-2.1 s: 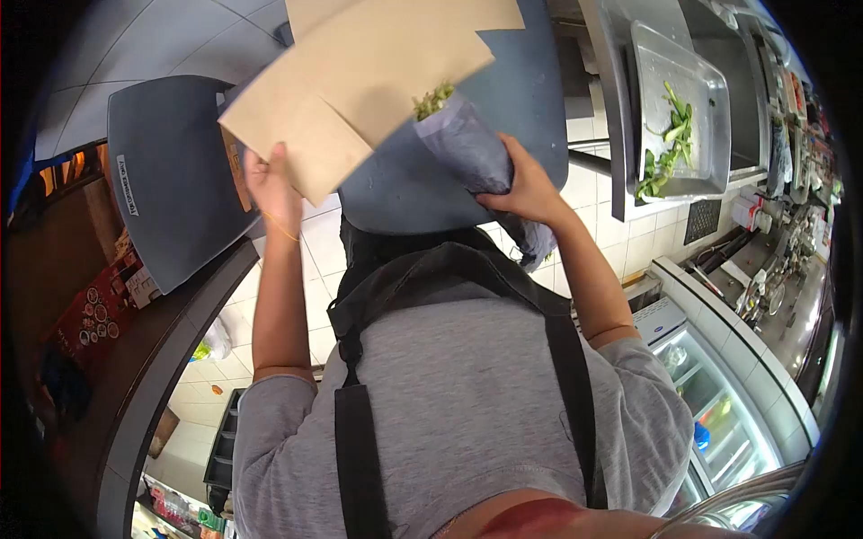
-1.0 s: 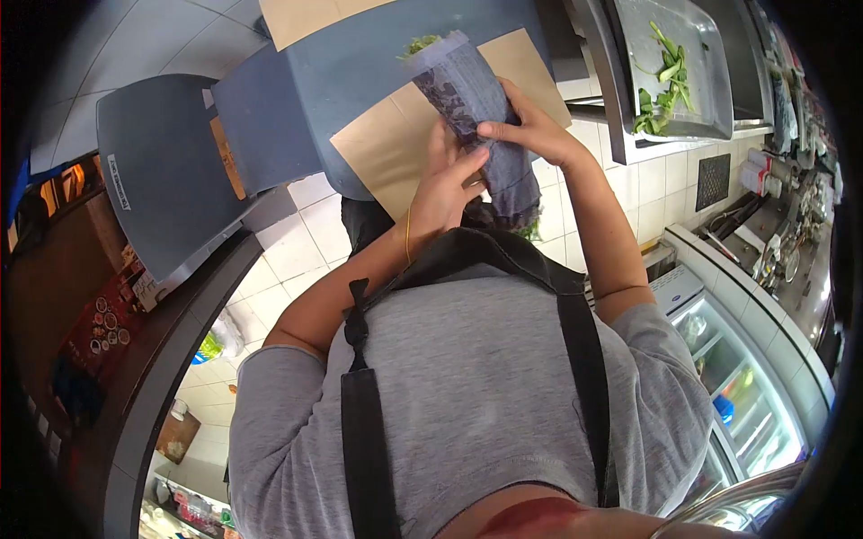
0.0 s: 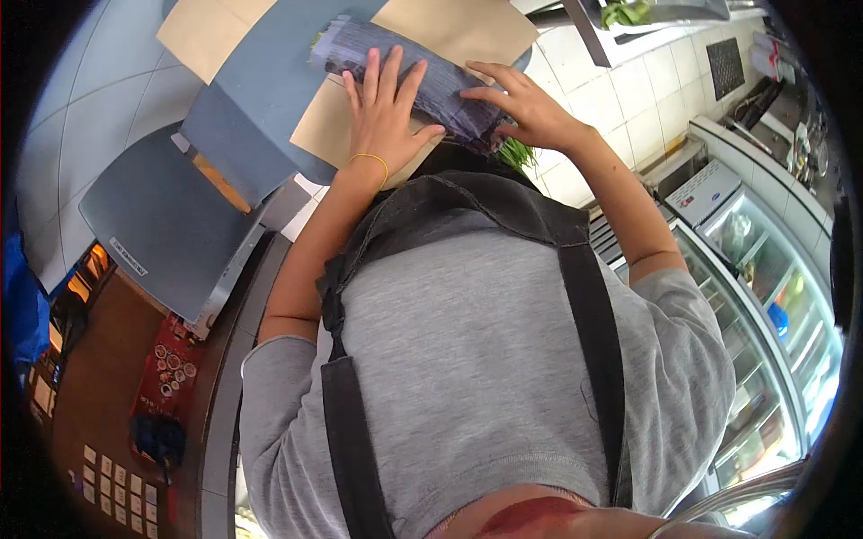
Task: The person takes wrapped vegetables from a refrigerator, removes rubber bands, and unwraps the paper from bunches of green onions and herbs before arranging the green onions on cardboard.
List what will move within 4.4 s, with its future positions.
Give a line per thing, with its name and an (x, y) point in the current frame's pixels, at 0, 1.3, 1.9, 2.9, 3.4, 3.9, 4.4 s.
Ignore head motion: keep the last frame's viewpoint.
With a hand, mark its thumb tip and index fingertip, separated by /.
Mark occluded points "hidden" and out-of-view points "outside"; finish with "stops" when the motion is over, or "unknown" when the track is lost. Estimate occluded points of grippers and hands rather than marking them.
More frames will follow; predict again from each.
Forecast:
purple-grey wrapping paper: (411, 81) (423, 80) (416, 76) (406, 68) (396, 65) (390, 59) (377, 53)
left hand: (440, 125)/(426, 63) (443, 126)/(436, 61) (437, 114)/(435, 66) (420, 100)/(434, 69) (432, 110)/(419, 67) (410, 99)/(412, 72) (392, 94)/(403, 76)
right hand: (503, 126)/(467, 93) (495, 92)/(482, 75) (486, 78)/(482, 76) (449, 99)/(444, 85) (441, 83)/(443, 74) (445, 87)/(434, 73) (438, 69)/(429, 58)

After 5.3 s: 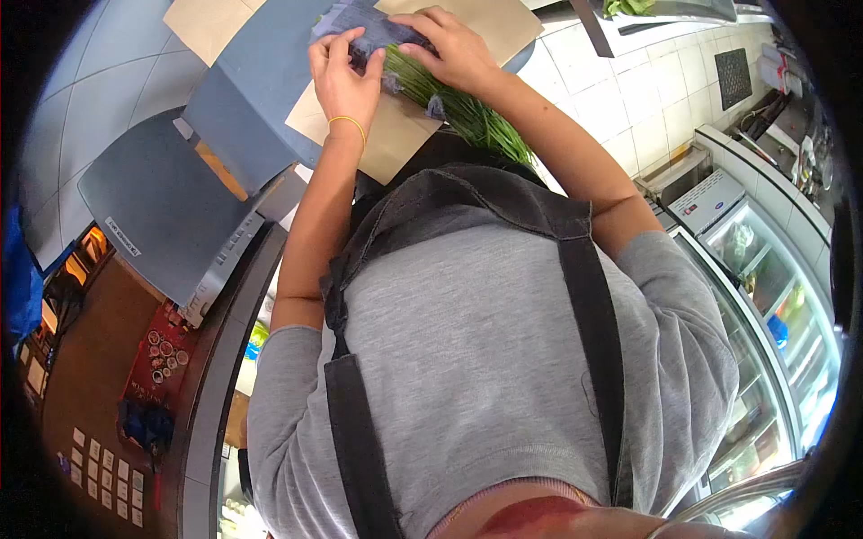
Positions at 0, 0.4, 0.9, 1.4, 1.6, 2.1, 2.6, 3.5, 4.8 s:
bunch of green onions: (431, 84) (431, 84) (431, 84) (431, 84) (431, 84) (431, 84) (431, 84) (415, 79) (413, 71)
purple-grey wrapping paper: (371, 27) (360, 23) (355, 24) (345, 23) (343, 21) (344, 16) (353, 11) (374, 32) (446, 7)
left hand: (374, 51)/(367, 32) (368, 51)/(362, 33) (360, 55)/(350, 39) (352, 42)/(342, 38) (351, 40)/(342, 39) (341, 34)/(333, 37) (316, 41)/(318, 44) (363, 61)/(397, 59) (332, 69)/(312, 49)
right hand: (401, 49)/(397, 24) (398, 36)/(400, 22) (379, 34)/(395, 18) (368, 27)/(376, 16) (368, 23)/(376, 14) (362, 20)/(373, 12) (365, 9)/(375, 7) (411, 72)/(416, 36) outside

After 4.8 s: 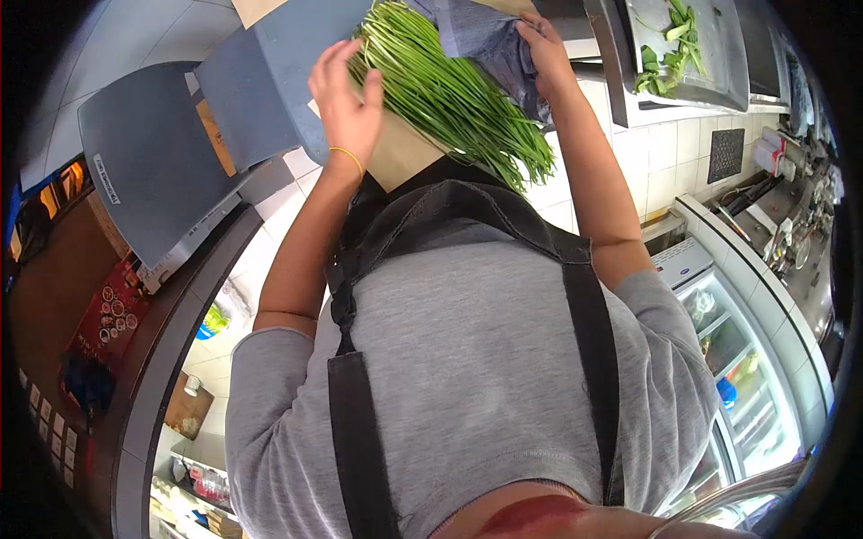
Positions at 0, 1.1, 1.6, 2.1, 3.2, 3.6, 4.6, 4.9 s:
bunch of green onions: (445, 94) (436, 104) (436, 104) (436, 104) (436, 104) (444, 103) (429, 112) (434, 113)
purple-grey wrapping paper: (488, 40) (436, 34) (453, 43) (470, 49) (504, 69) (510, 47) (454, 45) (499, 46)
left hand: (375, 70)/(363, 44) (446, 134)/(463, 92) (414, 115)/(418, 68) (412, 113)/(414, 69) (390, 57)/(413, 42) (413, 58)/(423, 42) (423, 116)/(429, 78) (422, 115)/(428, 77)
right hand: (514, 23)/(511, 19) (433, 39)/(447, 27) (463, 31)/(468, 22) (488, 27)/(473, 20) (504, 56)/(496, 45) (497, 57)/(505, 34) (449, 50)/(461, 25) (495, 45)/(497, 30)

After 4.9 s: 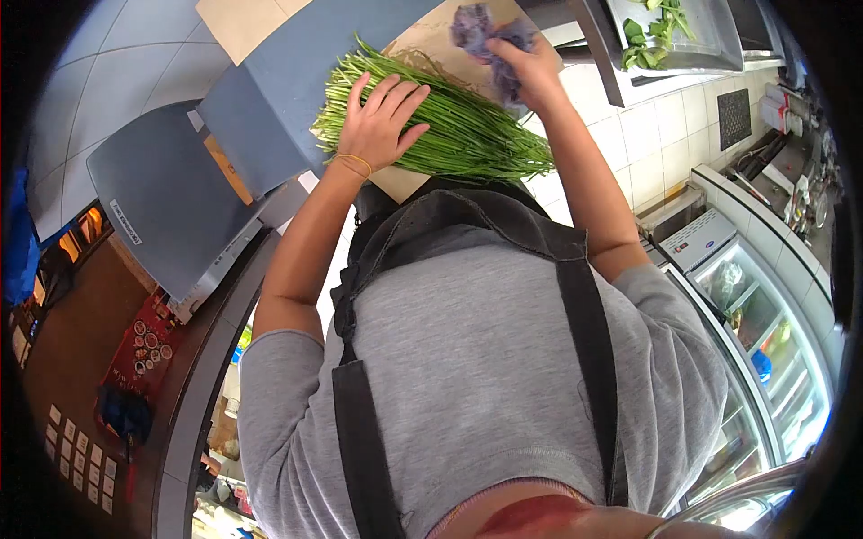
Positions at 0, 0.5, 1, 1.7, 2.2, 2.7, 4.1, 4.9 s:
brown cardboard sheet: (445, 67) (445, 67) (445, 67) (445, 67) (445, 67) (360, 114) (419, 32) (419, 32)
bunch of green onions: (431, 124) (431, 124) (431, 124) (424, 88) (408, 80) (402, 66) (437, 125) (437, 125)
purple-grey wrapping paper: (491, 46) (797, 91) (802, 143) (802, 143) (802, 143) (802, 143) (802, 143) hidden
left hand: (426, 125)/(426, 87) (426, 124)/(429, 87) (400, 183)/(412, 125) (364, 82)/(410, 51) (344, 146)/(356, 115) (345, 157)/(358, 126) (619, 102)/(626, 123) (605, 99)/(596, 101)

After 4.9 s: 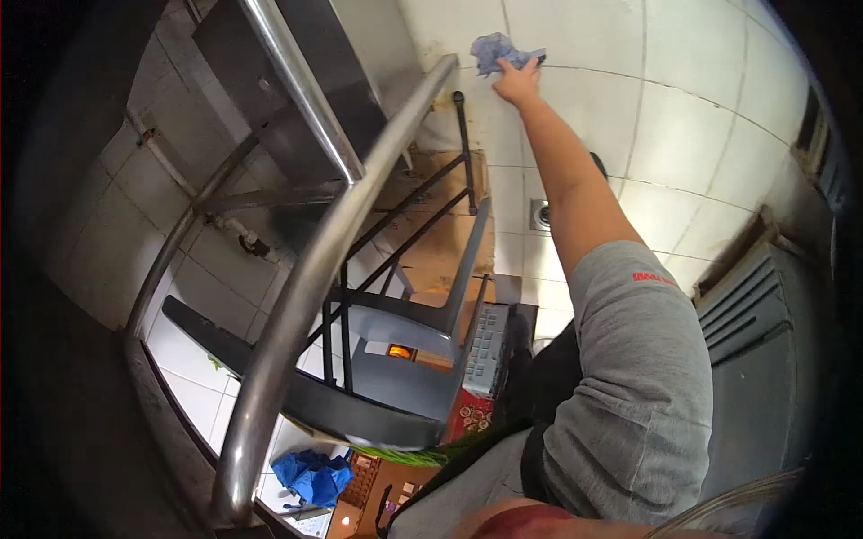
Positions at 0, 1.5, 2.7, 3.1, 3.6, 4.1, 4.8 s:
brown cardboard sheet: (367, 81) (367, 81) (367, 81) (367, 81) (367, 81) (367, 81) (365, 452)
bunch of green onions: (411, 455) (411, 455) (386, 450) (385, 448) (371, 444) (362, 406) (363, 412)

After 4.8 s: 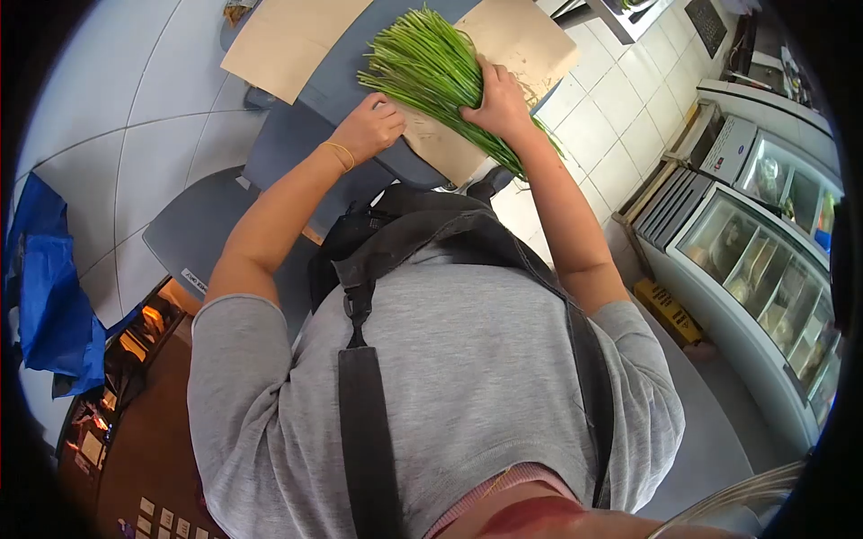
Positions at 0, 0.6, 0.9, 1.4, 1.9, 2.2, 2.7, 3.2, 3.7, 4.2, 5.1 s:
bunch of green onions: (456, 81) (458, 80) (466, 87) (468, 92) (477, 89) (477, 93) (472, 96) (474, 96) (480, 90) stops
left hand: (391, 134)/(399, 126) (395, 134)/(396, 129) (392, 138)/(398, 130) (399, 130)/(404, 123) (417, 112)/(444, 87) (408, 114)/(444, 96) (408, 125)/(438, 111) (402, 134)/(439, 115) (435, 101)/(470, 67) (419, 115)/(441, 94) (419, 100)/(443, 80)
right hand: (459, 111)/(482, 53) (455, 114)/(468, 51) (449, 116)/(474, 51) (427, 130)/(447, 73) (452, 140)/(457, 103) (442, 144)/(447, 119) (455, 133)/(462, 102) (507, 91)/(501, 64) (487, 116)/(474, 98) (505, 108)/(502, 88) (477, 137)/(485, 111)

